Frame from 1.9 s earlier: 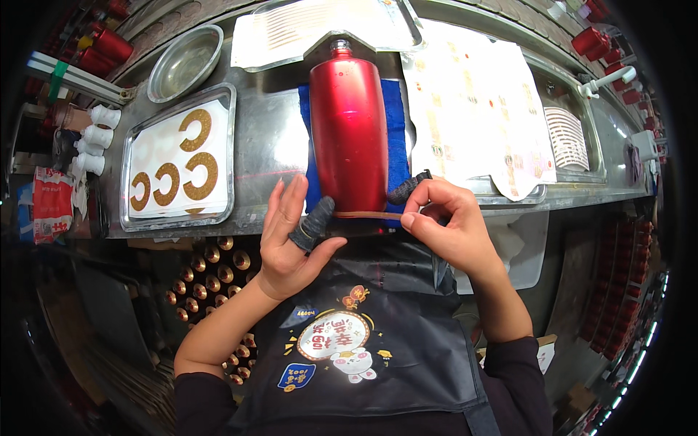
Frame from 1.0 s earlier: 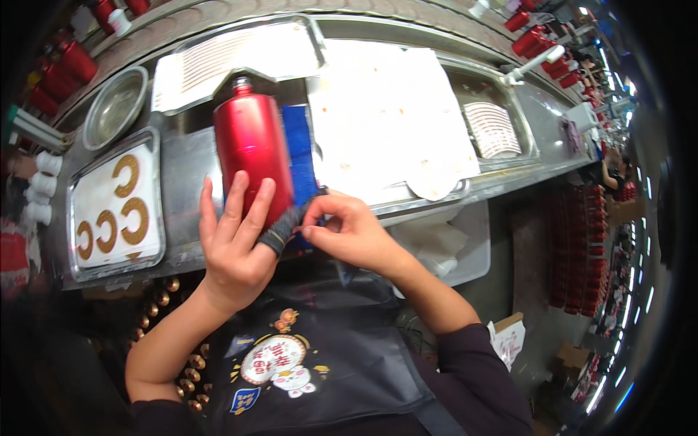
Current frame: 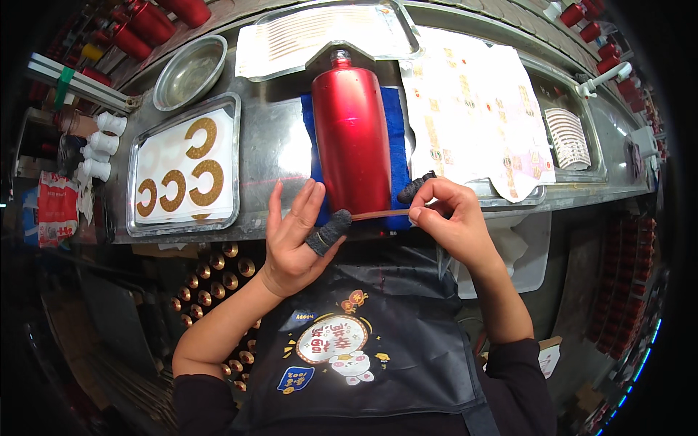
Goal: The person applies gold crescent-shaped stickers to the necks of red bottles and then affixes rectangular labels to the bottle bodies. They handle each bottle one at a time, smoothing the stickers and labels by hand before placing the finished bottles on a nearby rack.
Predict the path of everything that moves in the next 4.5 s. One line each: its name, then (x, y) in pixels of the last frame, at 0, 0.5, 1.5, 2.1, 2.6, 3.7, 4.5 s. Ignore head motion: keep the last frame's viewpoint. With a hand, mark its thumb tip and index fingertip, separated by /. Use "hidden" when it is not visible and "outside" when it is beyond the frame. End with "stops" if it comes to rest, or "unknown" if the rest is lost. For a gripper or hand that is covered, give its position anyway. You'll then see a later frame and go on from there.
left hand: (333, 237)/(342, 217) (368, 223)/(387, 203) (342, 230)/(358, 214) (339, 238)/(330, 204) (347, 230)/(366, 214) (351, 230)/(371, 213) (335, 239)/(337, 217)
right hand: (414, 212)/(418, 215) (406, 211)/(410, 212) (407, 215)/(412, 216) (405, 218)/(411, 220) (402, 212)/(407, 214) (398, 212)/(403, 215) (406, 217)/(413, 219)

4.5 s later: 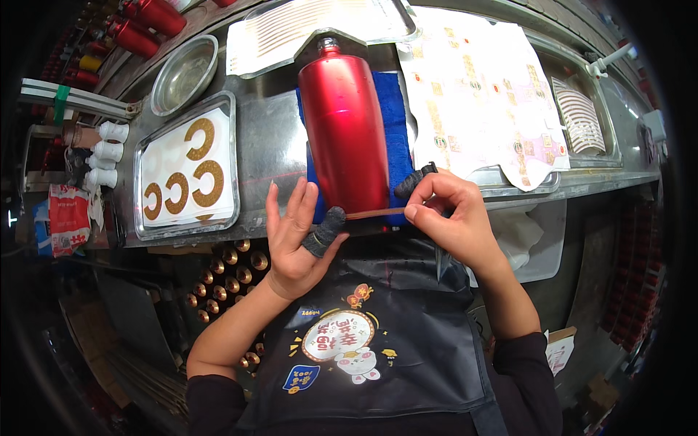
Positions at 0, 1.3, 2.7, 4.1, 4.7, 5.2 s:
thin gold decal strip: (373, 213) (378, 210) (358, 213) hidden hidden hidden
stack of gold-striped decal sheets: (579, 118) (579, 118) (579, 118) (579, 118) (566, 130) (563, 137)
left hand: (338, 234)/(337, 212) (341, 229)/(357, 215) (336, 234)/(341, 213) (374, 226)/(371, 208) (188, 273)/(212, 271) (187, 258)/(224, 246)
right hand: (409, 210)/(417, 212) (401, 207)/(408, 209) (363, 215)/(393, 195) (565, 128)/(568, 124) (603, 135)/(608, 131) (591, 138)/(592, 142)

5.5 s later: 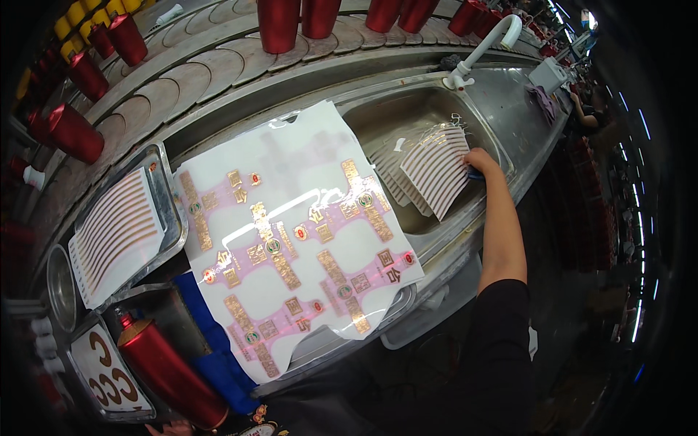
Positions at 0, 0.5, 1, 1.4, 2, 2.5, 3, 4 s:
stack of gold-striped decal sheets: (433, 169) (429, 172) (429, 168) (428, 161) (423, 158) (416, 154) (414, 151) (404, 147)
blue squeegee card: (474, 174) (468, 176) (467, 176) (465, 173) (456, 172) (450, 166) (449, 162) (439, 157)
right hand: (461, 159)/(464, 160) (456, 164)/(460, 165) (457, 163)/(460, 163) (458, 158)/(460, 155) (450, 151)/(454, 146) (440, 147)/(444, 142) (438, 149)/(456, 138) (429, 142)/(431, 141)

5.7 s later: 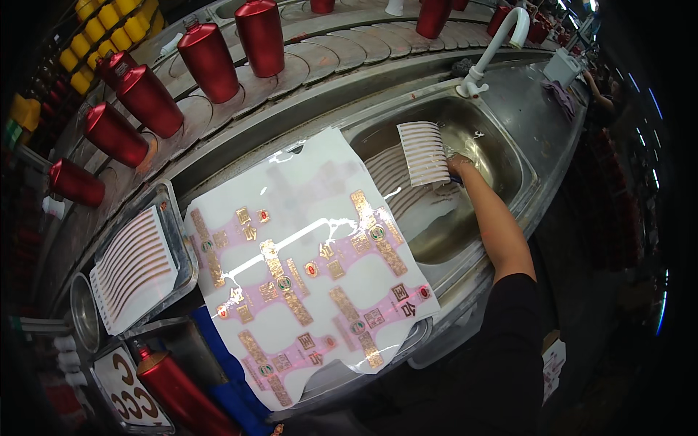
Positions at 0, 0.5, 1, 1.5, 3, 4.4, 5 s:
blue squeegee card: (455, 178) (450, 177) (450, 181) (446, 179) (444, 178) (464, 183) (478, 175)
right hand: (436, 169)/(443, 162) (430, 169)/(440, 169) (435, 168)/(447, 163) (440, 169)/(446, 164) (431, 171)/(438, 164) (441, 175)/(439, 172) (459, 163)/(454, 154)

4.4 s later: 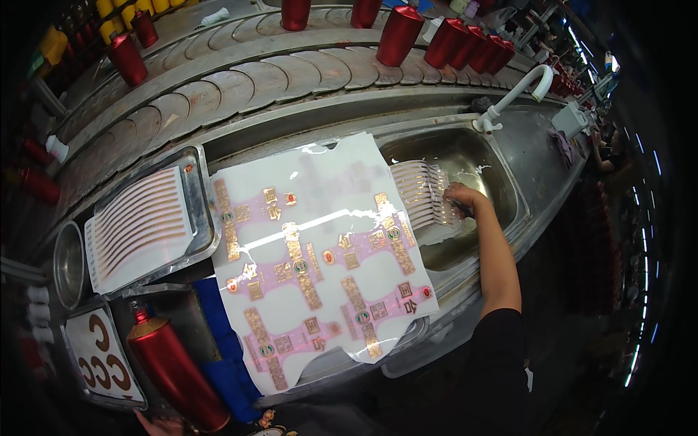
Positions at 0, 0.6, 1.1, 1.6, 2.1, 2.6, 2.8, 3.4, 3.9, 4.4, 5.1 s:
stack of gold-striped decal sheets: (420, 194) (435, 182) (462, 160) (486, 111) (411, 103) (322, 101) (272, 94) (49, 167) (136, 225) (156, 246) hidden
gold-striped decal sheet: (138, 228) (138, 228) (138, 228) (138, 228) (138, 228) (143, 226) (144, 221) (33, 241) (36, 264) (135, 198) (139, 215)
blue squeegee card: (462, 208) (476, 203) (505, 171) (544, 122) (531, 98) (492, 72) (474, 50) (137, 48) (196, 187) (241, 196) (261, 242)
left hand: (133, 406)/(148, 396) (135, 405)/(152, 392) (133, 431)/(149, 427) (76, 387)/(78, 370) (85, 248)/(81, 244) (115, 249)/(115, 247) (112, 238)/(106, 234) (22, 284)/(20, 268) (36, 321)/(35, 313) (95, 244)/(96, 229) (87, 282)/(75, 263)
right hand: (443, 197)/(442, 195) (461, 190)/(458, 181) (490, 153)/(485, 140) (520, 98)/(509, 85) (495, 68)/(468, 50) (438, 44)/(405, 31) (409, 22)/(372, 10) (82, 82)/(95, 65) (171, 180)/(176, 183) (210, 169)/(210, 164) (257, 236)/(252, 213)

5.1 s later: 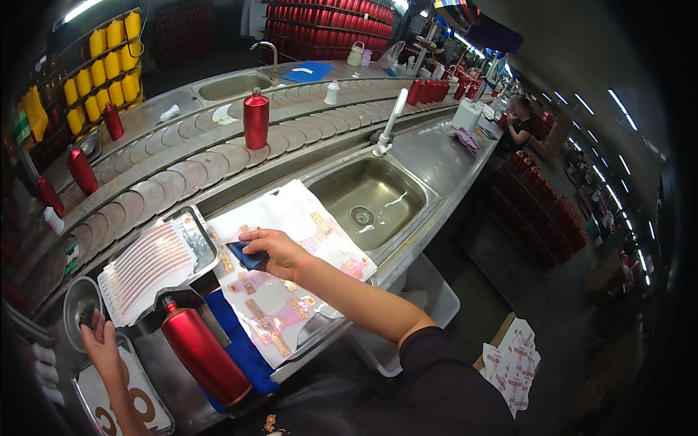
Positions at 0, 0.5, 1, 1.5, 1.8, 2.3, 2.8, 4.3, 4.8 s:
red bottle: (205, 353) (203, 354) (197, 358) (195, 359) (193, 361) (191, 360) (189, 353) (195, 356) (198, 355)
blue squeegee card: (246, 254) (241, 334) (244, 352) (270, 350) (264, 351) (276, 356) (253, 397) (355, 224) hidden
left hand: (103, 324)/(90, 310) (210, 376)/(183, 359) (233, 401)/(181, 364) (246, 393)/(186, 363) (249, 395)/(182, 359) (246, 391)/(197, 359) (242, 391)/(205, 364) (246, 403)/(214, 382) (249, 399)/(215, 373)
right hand: (244, 248)/(237, 237) (228, 347)/(232, 333) (241, 361)/(227, 339) (263, 326)/(254, 330) (259, 330)/(247, 327) (265, 338)/(255, 335) (249, 392)/(241, 372) (327, 220)/(335, 216) (381, 214)/(383, 214)

